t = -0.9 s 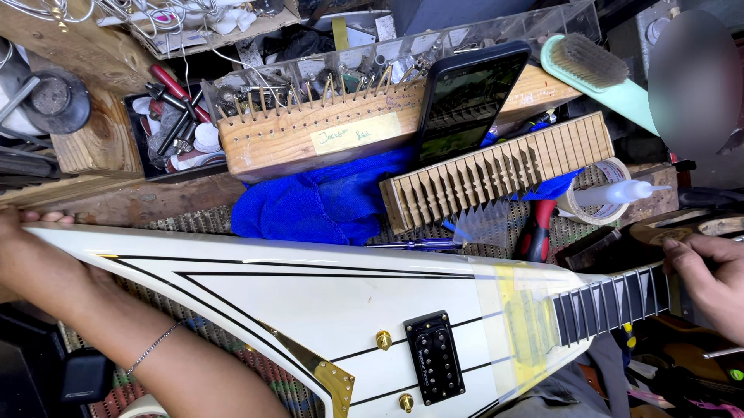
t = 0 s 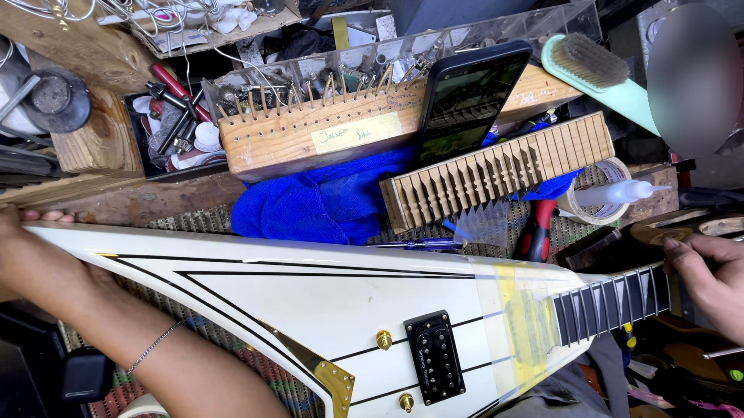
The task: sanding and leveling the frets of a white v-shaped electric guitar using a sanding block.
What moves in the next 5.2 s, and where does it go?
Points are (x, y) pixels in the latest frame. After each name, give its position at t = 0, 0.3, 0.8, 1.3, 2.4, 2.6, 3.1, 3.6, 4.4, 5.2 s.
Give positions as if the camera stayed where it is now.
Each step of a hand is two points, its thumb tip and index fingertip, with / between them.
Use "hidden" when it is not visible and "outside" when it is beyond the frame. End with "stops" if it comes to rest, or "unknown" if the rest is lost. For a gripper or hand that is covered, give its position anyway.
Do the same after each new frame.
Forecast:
right hand: (668, 240)/(668, 274) (668, 240)/(670, 275) (668, 240)/(668, 274) (669, 239)/(669, 274) (665, 241)/(671, 277) (663, 240)/(672, 276) (664, 237)/(670, 270) (664, 237)/(671, 272) (664, 237)/(669, 271) (663, 245)/(660, 239)

